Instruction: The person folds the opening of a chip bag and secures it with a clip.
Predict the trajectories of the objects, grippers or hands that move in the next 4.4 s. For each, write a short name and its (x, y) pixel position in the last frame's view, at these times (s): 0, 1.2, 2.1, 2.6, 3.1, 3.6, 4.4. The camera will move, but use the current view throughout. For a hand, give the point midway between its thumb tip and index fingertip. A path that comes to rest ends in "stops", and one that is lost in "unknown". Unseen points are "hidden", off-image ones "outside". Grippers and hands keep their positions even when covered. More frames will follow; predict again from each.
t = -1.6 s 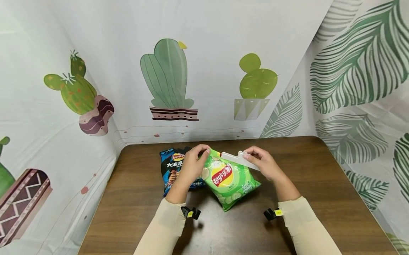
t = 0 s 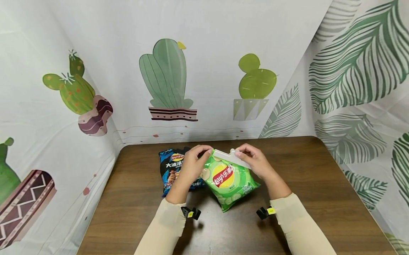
white bag clip: (232, 157) (230, 156) (232, 156) (235, 157) (237, 156) (239, 156) (243, 156)
left hand: (214, 150) (214, 148) (205, 144) (199, 142) (198, 145) (204, 153) (212, 166)
right hand: (238, 154) (235, 152) (239, 153) (242, 153) (244, 153) (246, 153) (250, 153)

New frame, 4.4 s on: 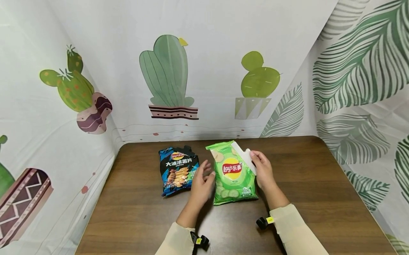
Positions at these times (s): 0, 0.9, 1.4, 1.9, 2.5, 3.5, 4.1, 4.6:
left hand: (213, 166) (222, 180) stops

